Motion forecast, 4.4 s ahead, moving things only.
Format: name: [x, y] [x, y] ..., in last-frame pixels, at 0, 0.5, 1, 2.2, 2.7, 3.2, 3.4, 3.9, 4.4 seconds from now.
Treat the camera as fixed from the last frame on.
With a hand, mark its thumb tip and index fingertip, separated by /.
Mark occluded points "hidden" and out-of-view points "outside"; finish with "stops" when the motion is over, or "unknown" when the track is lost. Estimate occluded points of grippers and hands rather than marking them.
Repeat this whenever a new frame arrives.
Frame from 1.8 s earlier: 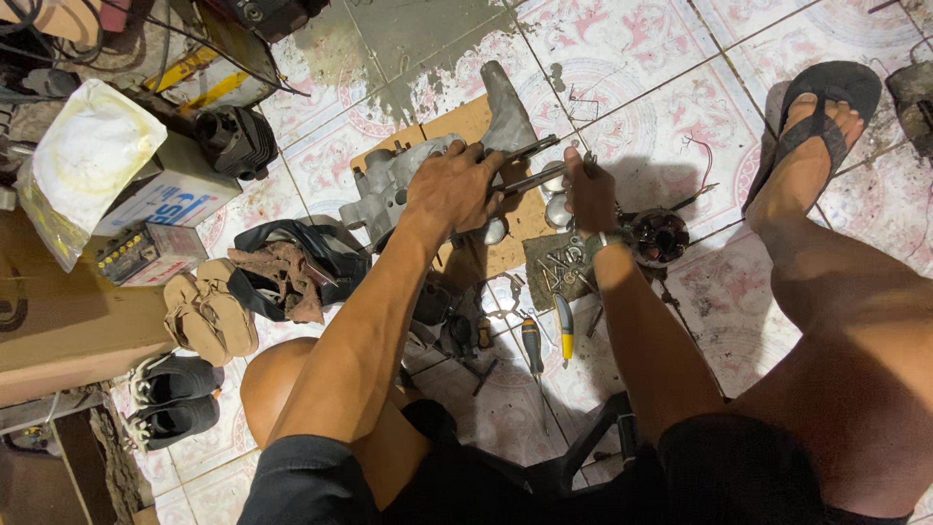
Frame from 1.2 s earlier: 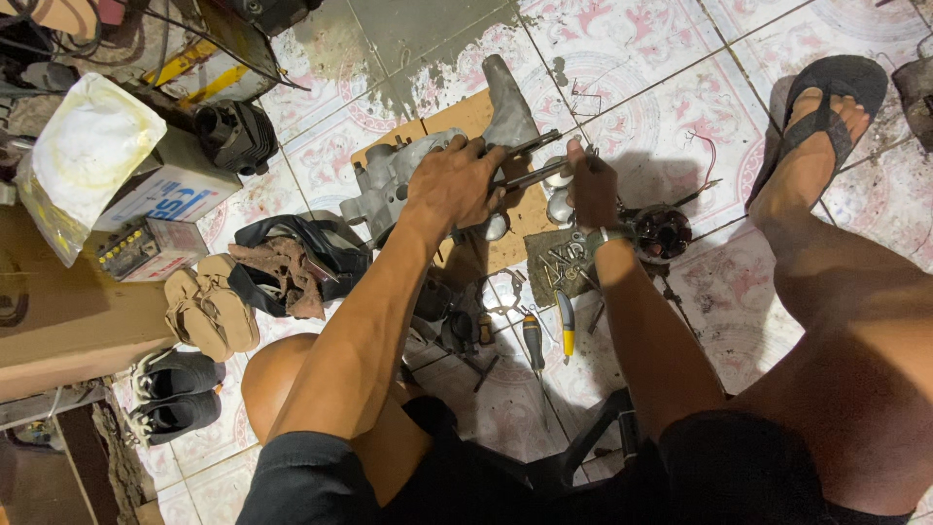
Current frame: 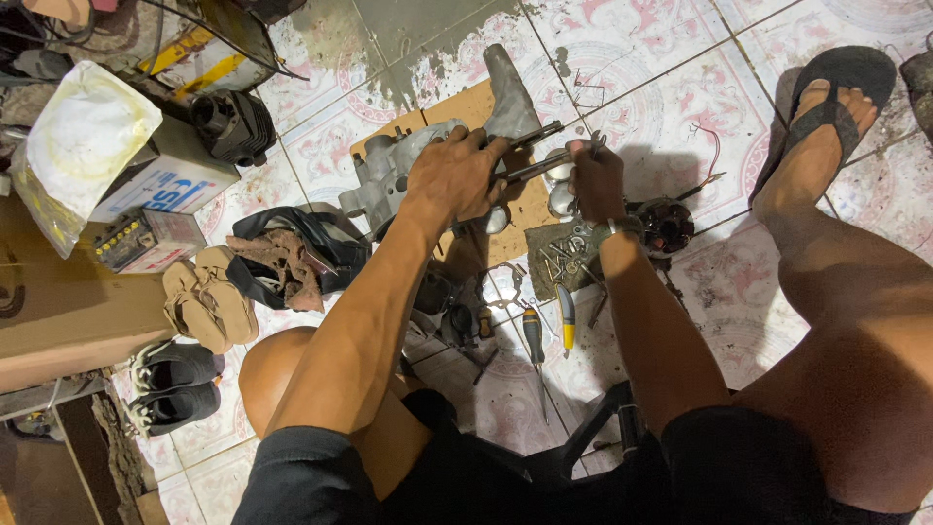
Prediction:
right hand: [574, 143]/[567, 152] [577, 141]/[571, 161] [578, 135]/[572, 169] [580, 143]/[572, 138] [581, 146]/[578, 137] [580, 143]/[577, 144] [575, 140]/[577, 142] [573, 163]/[580, 161] [551, 244]/[564, 217]

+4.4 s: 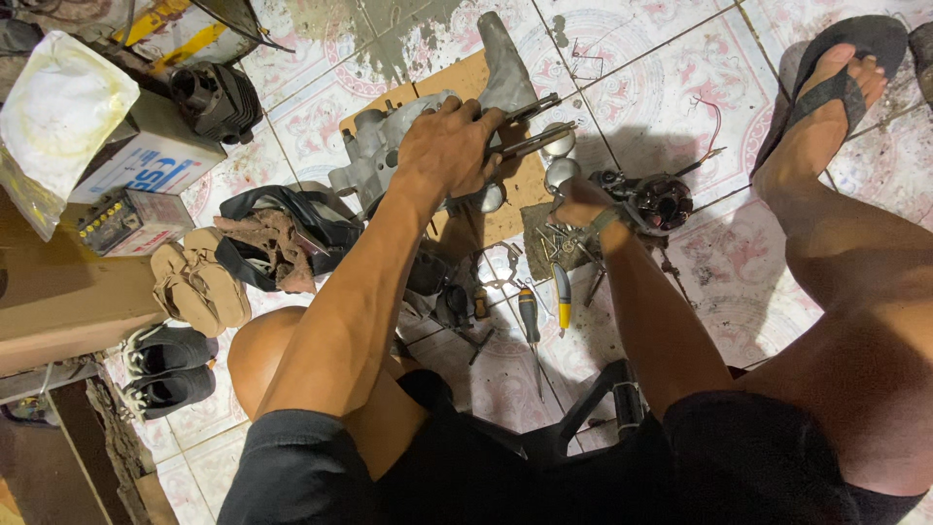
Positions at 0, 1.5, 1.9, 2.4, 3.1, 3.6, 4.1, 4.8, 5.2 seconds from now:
small silver wrench: hidden [573, 102] [571, 109] [573, 102] [570, 101] [573, 113] [572, 113] [584, 120] [593, 62]
right hand: [549, 222]/[562, 194] [576, 113]/[573, 120] [575, 133]/[570, 116] [594, 111]/[574, 98] [591, 105]/[591, 110] [585, 121]/[576, 117] [579, 121]/[576, 116] [597, 132]/[586, 120] [609, 64]/[619, 56]

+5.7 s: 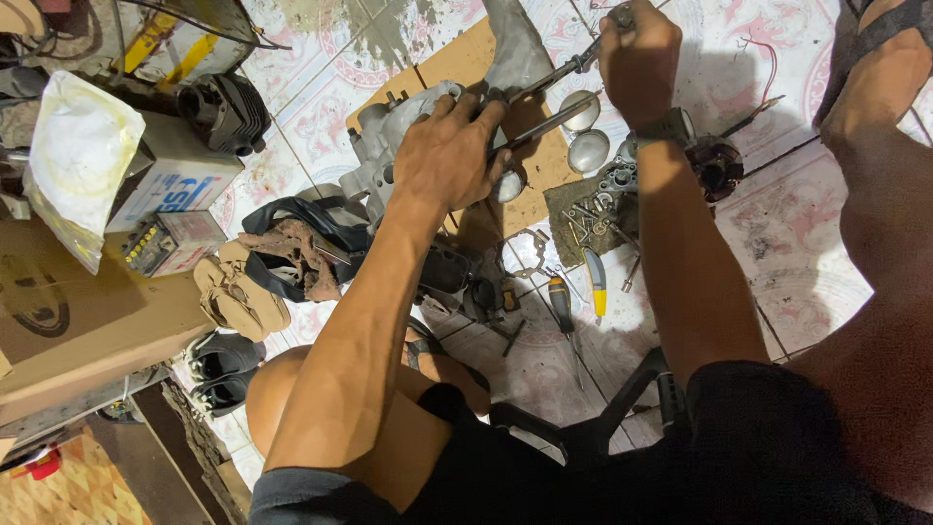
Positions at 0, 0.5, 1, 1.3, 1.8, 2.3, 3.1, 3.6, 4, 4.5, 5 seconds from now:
small silver wrench: [601, 41] [587, 25] [584, 29] [582, 47] [581, 51] [586, 63] [595, 81] [592, 81] [589, 84] stops
right hand: [610, 21]/[610, 32] [575, 19]/[577, 12] [577, 27]/[585, 22] [586, 15]/[606, 13] [582, 13]/[605, 25] unknown

